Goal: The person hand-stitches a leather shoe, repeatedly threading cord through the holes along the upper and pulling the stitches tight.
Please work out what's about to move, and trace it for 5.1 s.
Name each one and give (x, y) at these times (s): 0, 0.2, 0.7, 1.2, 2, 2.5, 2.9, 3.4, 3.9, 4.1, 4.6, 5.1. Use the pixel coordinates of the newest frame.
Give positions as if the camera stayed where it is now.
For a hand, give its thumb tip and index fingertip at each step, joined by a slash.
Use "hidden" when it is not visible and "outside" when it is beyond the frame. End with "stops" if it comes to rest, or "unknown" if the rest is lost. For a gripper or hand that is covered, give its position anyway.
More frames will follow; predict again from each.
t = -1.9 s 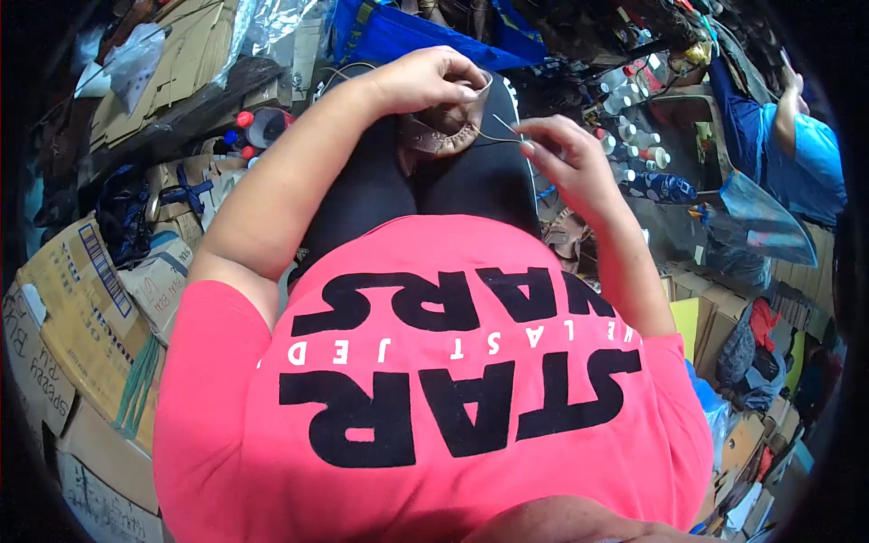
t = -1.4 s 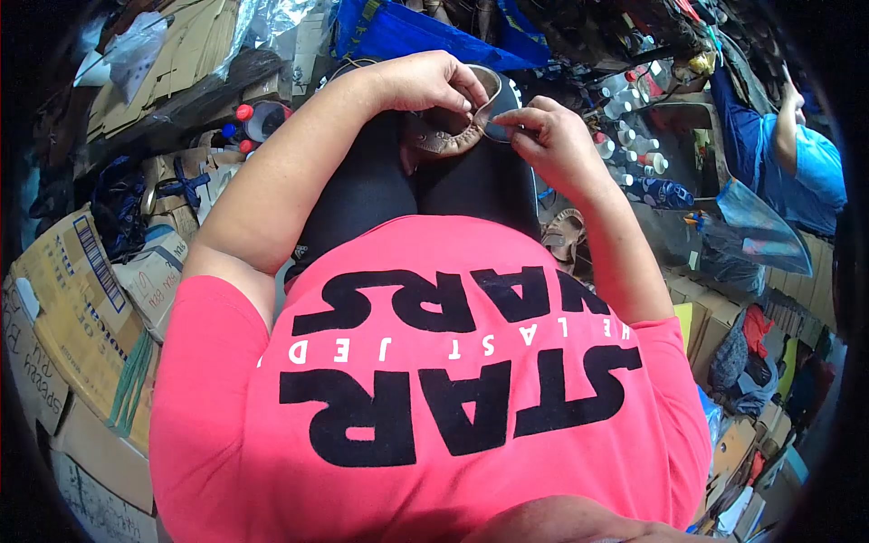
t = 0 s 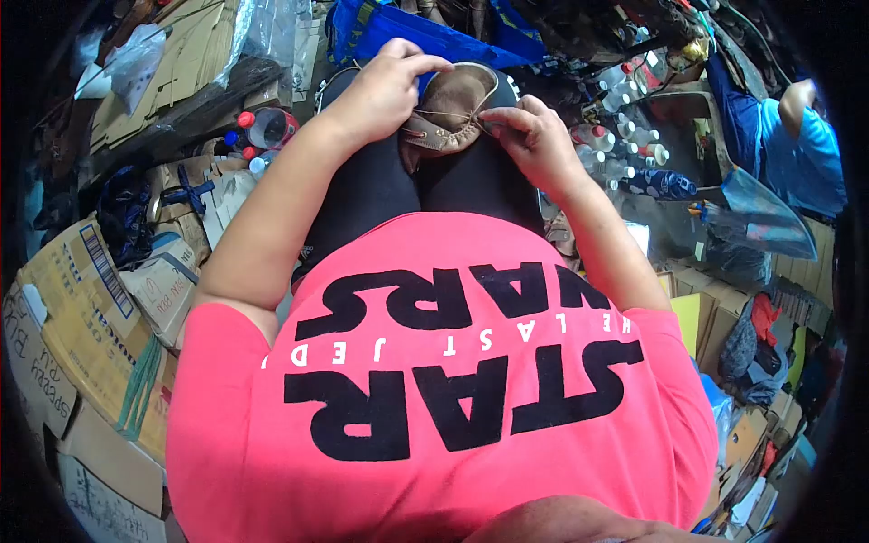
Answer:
tan stitching cord: (443, 113) (448, 119) (456, 119) (483, 127) (484, 127) (484, 125) (478, 117) (490, 120) (495, 115) (491, 106) (469, 108) (468, 111)
metal sewing needle: (475, 115) (466, 112) (467, 111) (474, 116) (475, 117) (474, 115) (458, 107) hidden hidden hidden hidden hidden
metal sewing needle: hidden (434, 119) (452, 110) (461, 114) (463, 116) (467, 113) (484, 113) (486, 109) (527, 94) (521, 84) hidden hidden
left hand: (417, 88)/(448, 72) (414, 111)/(440, 98) (433, 114)/(444, 104) (430, 111)/(449, 107) (437, 113)/(449, 109) (447, 118)/(458, 110) (448, 116)/(447, 105) (436, 106)/(432, 101) (454, 111)/(457, 108) (452, 109)/(450, 106) (318, 101)/(318, 99) (359, 131)/(355, 117)
right hand: (493, 133)/(488, 122) (490, 143)/(478, 123) (497, 143)/(483, 123) (506, 123)/(484, 118) (501, 124)/(483, 115) (498, 129)/(480, 116) (489, 122)/(480, 105) (493, 110)/(499, 107) (537, 96)/(544, 94) (532, 80)/(536, 69) (554, 114)/(553, 112) (530, 139)/(520, 122)

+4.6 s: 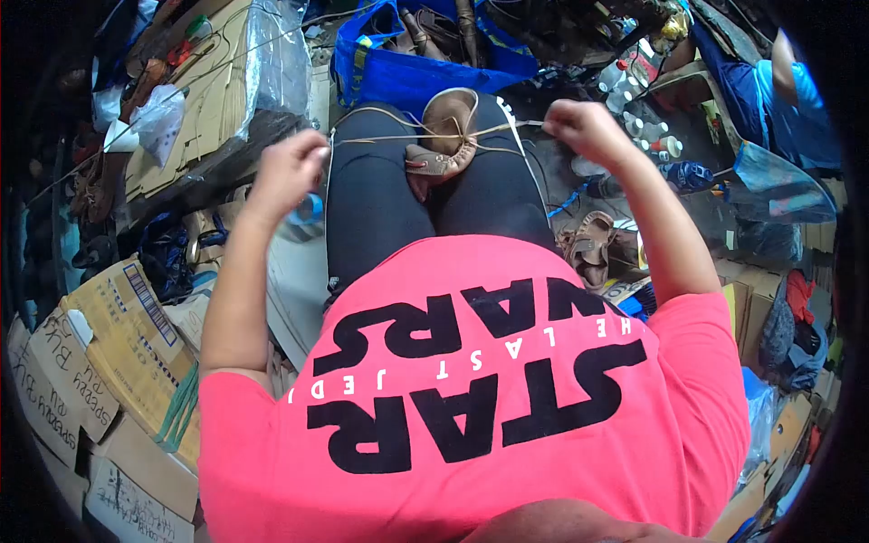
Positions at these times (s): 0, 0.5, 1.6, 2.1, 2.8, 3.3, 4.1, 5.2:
tan stitching cord: (462, 134) (457, 139) (461, 136) (495, 138) (469, 139) (457, 148) (465, 144) (476, 143)
metal sewing needle: hidden hidden hidden (486, 122) (470, 138) hidden hidden hidden
left hand: (326, 148)/(327, 146) (362, 171)/(358, 159) (241, 161)/(242, 169) (459, 123)/(464, 91) (454, 140)/(469, 134) (453, 146)/(465, 131) (450, 119)/(448, 92) (290, 52)/(312, 57)
right hand: (545, 126)/(544, 123) (523, 154)/(511, 140) (587, 156)/(594, 152) (505, 122)/(498, 114) (488, 146)/(482, 138) (482, 138)/(478, 136) (471, 137)/(471, 128) (523, 161)/(545, 170)

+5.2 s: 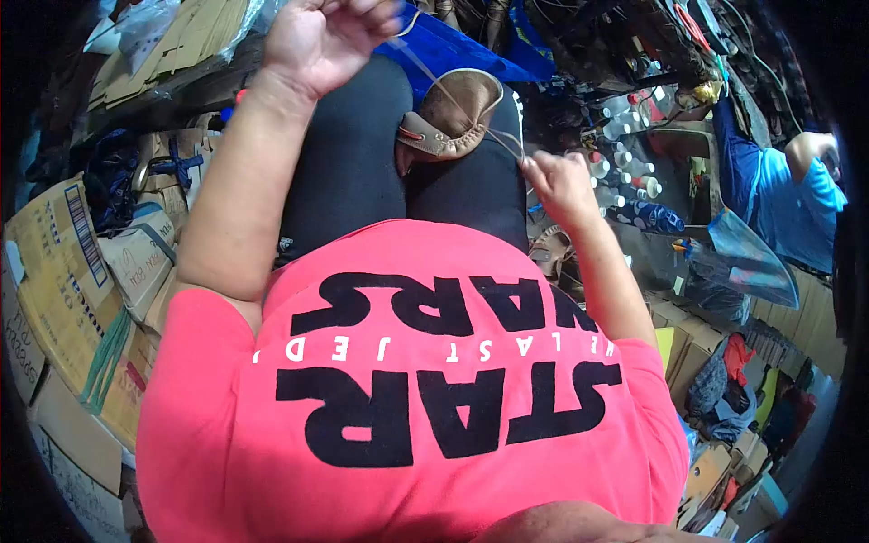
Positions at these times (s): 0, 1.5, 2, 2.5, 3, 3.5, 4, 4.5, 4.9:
brown leather shoe: (449, 117) (457, 128) (450, 134) (451, 124) (449, 123) (449, 121) (449, 122) (450, 116) (458, 116)
tan stitching cord: (489, 133) (507, 152) (494, 152) (500, 143) (496, 139) (499, 140) (499, 139) (485, 135) (450, 120)
metal sewing needle: hidden hidden hidden (495, 131) (490, 124) (492, 121) (485, 121) (479, 121) (470, 117)
left hand: outside (492, 121)/(497, 98) (497, 125)/(493, 111) (478, 111)/(490, 103) (471, 113)/(491, 106) (474, 111)/(491, 106) (473, 117)/(492, 104) (426, 74)/(458, 64) (426, 118)/(436, 108)
right hand: (522, 163)/(540, 178) (564, 150)/(565, 143) (501, 168)/(519, 171) (523, 158)/(511, 137) (518, 142)/(506, 126) (517, 129)/(506, 118) (508, 132)/(494, 123) (499, 141)/(492, 127) (494, 156)/(482, 131)

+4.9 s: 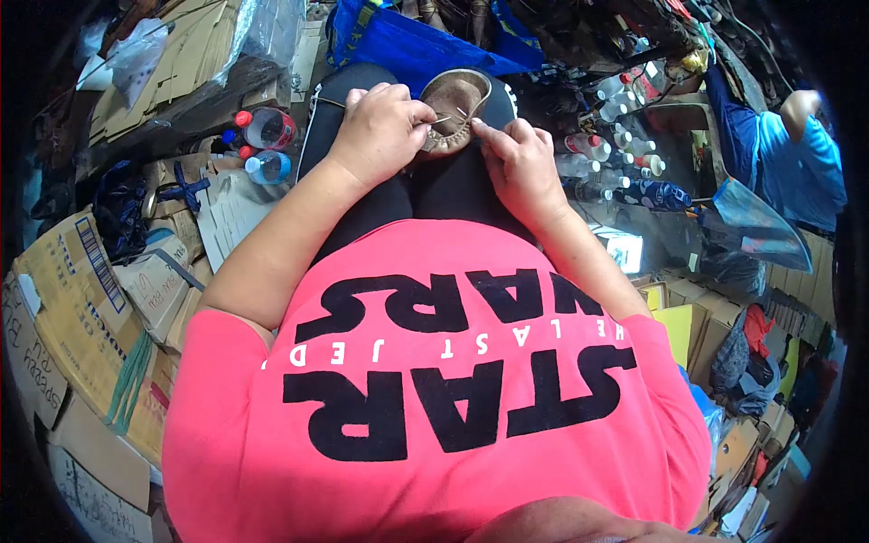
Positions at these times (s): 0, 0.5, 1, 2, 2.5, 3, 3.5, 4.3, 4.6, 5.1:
tan stitching cord: (444, 119) (446, 121) (491, 135) (493, 135) (493, 136) (493, 136) (492, 134) (359, 91) (479, 124) (494, 115)
metal sewing needle: (441, 119) (455, 113) (459, 118) (462, 118) (463, 119) (462, 118) (468, 117) (481, 116) (487, 116) (524, 99)
left hand: (420, 120)/(428, 109) (431, 117)/(444, 112) (433, 115)/(448, 111) (437, 120)/(449, 116) (438, 121)/(450, 118) (438, 121)/(449, 118) (450, 117)/(460, 111) (458, 118)/(457, 112) (434, 119)/(431, 113) (453, 115)/(454, 111)
right hand: (491, 149)/(476, 126) (501, 143)/(482, 123) (515, 133)/(483, 119) (510, 129)/(484, 119) (515, 126)/(486, 117) (505, 124)/(484, 116) (502, 126)/(481, 117) (477, 121)/(479, 115) (497, 119)/(505, 119) (535, 97)/(540, 89)

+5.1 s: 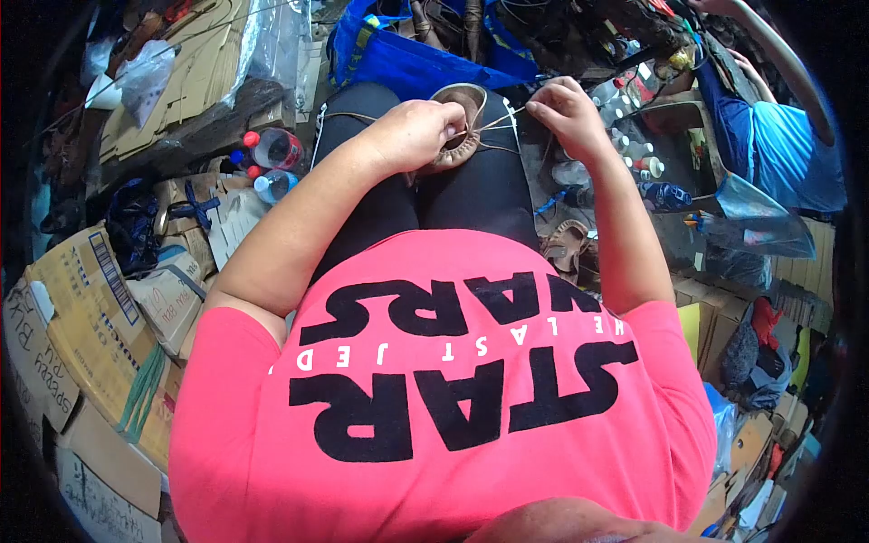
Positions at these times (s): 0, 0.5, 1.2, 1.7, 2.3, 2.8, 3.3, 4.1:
tan stitching cord: (490, 128) (482, 141) (485, 149) (476, 133) (483, 133) (496, 132) (457, 136) (450, 134)
metal sewing needle: (519, 110) hidden hidden hidden hidden (484, 121) (476, 131) hidden
left hand: (452, 130)/(453, 126) (440, 132)/(442, 130) (472, 154)/(464, 170) (165, 142)/(156, 127) (260, 147)/(266, 145) (471, 124)/(469, 103) (467, 127)/(466, 126) (447, 116)/(455, 100)
right hand: (529, 107)/(533, 100) (494, 133)/(487, 127) (487, 128)/(481, 133) (644, 194)/(650, 177) (575, 153)/(575, 151) (504, 120)/(500, 116) (489, 138)/(485, 130) (484, 128)/(478, 126)

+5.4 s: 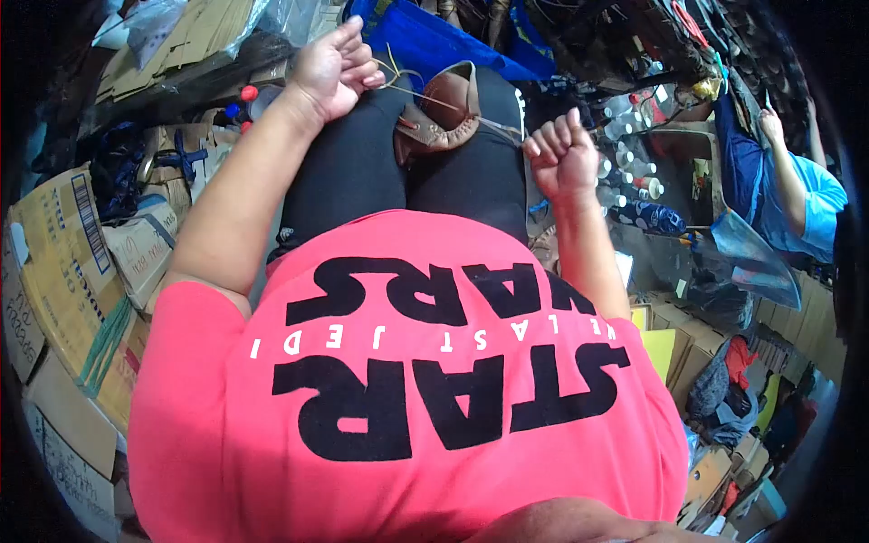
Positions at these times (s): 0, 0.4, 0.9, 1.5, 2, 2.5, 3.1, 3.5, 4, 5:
brown leather shoe: (441, 113) (441, 113) (455, 113) (452, 141) (452, 125) (450, 122) (445, 123) (446, 120) stops
tan stitching cord: (477, 118) (492, 124) (494, 143) (486, 148) (487, 144) (488, 144) (491, 147) (487, 145) (451, 130) (489, 148)
metal sewing needle: hidden hidden hidden hidden (487, 127) (480, 127) (479, 124) (474, 125) stops
left hand: (355, 21)/(331, 55) (412, 96)/(404, 70) (444, 156)/(446, 134) (493, 123)/(486, 104) (471, 115)/(486, 111) (468, 116)/(488, 113) (470, 120)/(485, 114) (456, 100)/(472, 89) (417, 127)/(430, 122) (430, 121)/(441, 120)
right hand: (577, 109)/(570, 143) (557, 131)/(564, 99) (469, 104)/(485, 104) (493, 159)/(510, 165) (510, 146)/(502, 129) (506, 142)/(494, 126) (501, 133)/(491, 124) (491, 137)/(484, 126) (493, 159)/(476, 131) (513, 138)/(486, 125)

